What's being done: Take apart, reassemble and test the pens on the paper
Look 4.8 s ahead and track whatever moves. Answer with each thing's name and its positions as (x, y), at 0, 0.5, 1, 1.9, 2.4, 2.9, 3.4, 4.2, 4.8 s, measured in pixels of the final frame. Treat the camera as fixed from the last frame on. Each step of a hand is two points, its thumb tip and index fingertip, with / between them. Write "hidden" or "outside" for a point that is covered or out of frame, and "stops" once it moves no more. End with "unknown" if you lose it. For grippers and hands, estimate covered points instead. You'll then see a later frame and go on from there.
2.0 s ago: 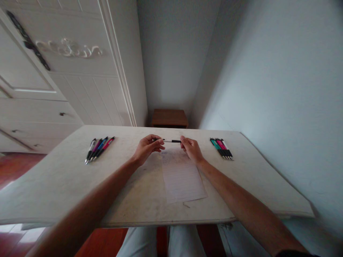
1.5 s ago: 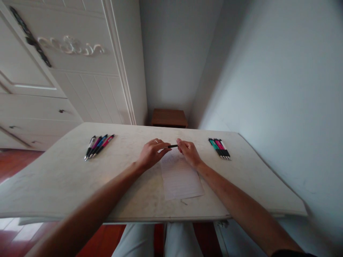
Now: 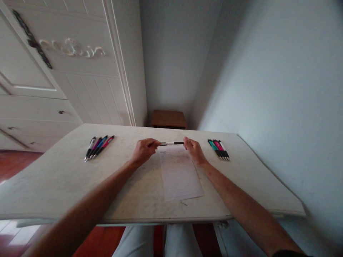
black pen grip section: (179, 143) (177, 141) (177, 141) (177, 142) (176, 143) (174, 150) stops
small silver pen tip: hidden (182, 141) (182, 141) (182, 142) (186, 145) (189, 144) (190, 147) hidden hidden
right hand: (185, 138)/(187, 149) (182, 143)/(180, 139) (180, 143)/(182, 142) (181, 143)/(182, 142) (187, 145)/(185, 146) (191, 143)/(189, 144) (192, 146)/(190, 147) (191, 145)/(186, 143) (191, 145)/(188, 144)

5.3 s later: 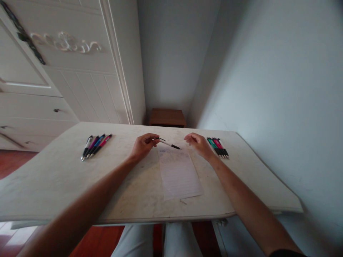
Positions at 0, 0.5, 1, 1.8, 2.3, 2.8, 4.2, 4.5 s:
left hand: (160, 140)/(159, 138) (161, 140)/(159, 138) (159, 141)/(159, 142) (161, 140)/(160, 142) (162, 142)/(159, 140) (163, 142)/(159, 137) (161, 142)/(160, 141) (159, 139)/(157, 148)
right hand: (186, 136)/(185, 140) (179, 142)/(178, 151) (178, 143)/(178, 150) (179, 143)/(179, 148) stops

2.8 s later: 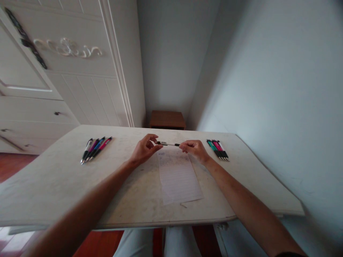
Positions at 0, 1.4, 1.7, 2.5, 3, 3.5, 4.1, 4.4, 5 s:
white pen barrel with black clip: (165, 143) (165, 144) (164, 144) (163, 145) (161, 143) (159, 145) (158, 146) stops
black pen grip section: (178, 145) (179, 144) (178, 144) (177, 145) (182, 145) (186, 148) (189, 147) (191, 147) (192, 145)
thin ink refill: hidden hidden hidden hidden (175, 145) (179, 150) (181, 149) stops
left hand: (162, 145)/(158, 140) (161, 145)/(159, 143) (159, 141)/(157, 150) (157, 139)/(154, 151) (156, 140)/(157, 140) (152, 143)/(158, 141) (150, 143)/(157, 142) (153, 145)/(157, 145) (156, 149)/(157, 148)
right hand: (180, 146)/(179, 148) (181, 146)/(180, 147) (180, 146)/(180, 148) (180, 147)/(180, 148) (185, 147)/(184, 146) (188, 150)/(187, 149) (191, 149)/(190, 148) (193, 149)/(192, 147) (194, 147)/(193, 146)

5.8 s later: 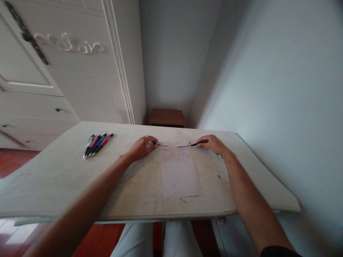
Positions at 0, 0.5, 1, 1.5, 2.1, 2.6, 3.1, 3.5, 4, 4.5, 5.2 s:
thin ink refill: (184, 146) (184, 145) (181, 145) (183, 144) (182, 144) (180, 146) (175, 144) stops
left hand: (157, 145)/(158, 143) (158, 144)/(160, 140) (170, 148)/(172, 145) (179, 146)/(179, 147) (177, 145)/(179, 145) (174, 144)/(175, 146) (171, 143)/(171, 146) (171, 145)/(171, 146) (172, 144)/(171, 145) (165, 134)/(164, 139) (141, 125)/(142, 134)
right hand: (197, 146)/(196, 144) (196, 144)/(196, 142) (193, 145)/(193, 144) (193, 144)/(192, 144) (192, 145)/(191, 144) (194, 146)/(192, 145) (197, 145)/(196, 143) (200, 143)/(196, 141) (199, 145)/(196, 142) (202, 136)/(199, 138) (207, 129)/(210, 138)

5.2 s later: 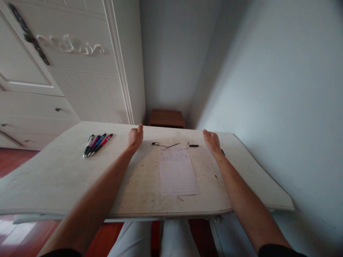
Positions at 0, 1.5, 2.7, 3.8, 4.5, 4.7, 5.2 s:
thin ink refill: (173, 146) (173, 146) (172, 148) (171, 150) (176, 143) (178, 141) (175, 141)
left hand: (141, 126)/(141, 135) (170, 150)/(171, 147) (163, 137)/(164, 135) (165, 137)/(164, 137) (166, 140)/(164, 138) (167, 140)/(166, 139) (169, 140)/(168, 141)
right hand: (204, 130)/(208, 139) (189, 137)/(195, 145) (175, 148)/(169, 140) (172, 148)/(171, 148) (177, 144)/(175, 145) (180, 141)/(176, 141) (178, 142)/(173, 140)

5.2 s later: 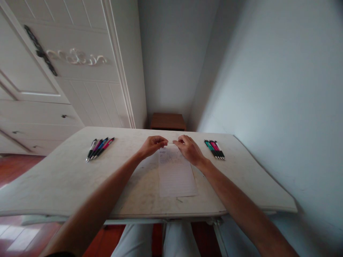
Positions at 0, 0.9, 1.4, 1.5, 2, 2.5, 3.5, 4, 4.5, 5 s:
white pen barrel with black clip: hidden hidden hidden hidden (157, 144) (160, 141) (162, 146) stops
thin ink refill: (174, 143) (174, 143) (173, 144) (173, 144) (177, 142) (180, 140) (177, 143) (174, 147) (177, 144) (177, 145)
left hand: (168, 143)/(167, 143) (168, 143)/(168, 144) (169, 145)/(169, 145) (169, 146)/(169, 145) (164, 148)/(165, 138) (162, 140)/(161, 141) (165, 148)/(163, 146) stops
right hand: (177, 144)/(172, 143) (176, 144)/(173, 144) (176, 145)/(172, 145) (175, 145)/(172, 145) (178, 143)/(175, 143) (181, 142)/(179, 141) (179, 144)/(177, 145) (175, 148)/(173, 149) (178, 148)/(176, 134) (182, 144)/(177, 137)

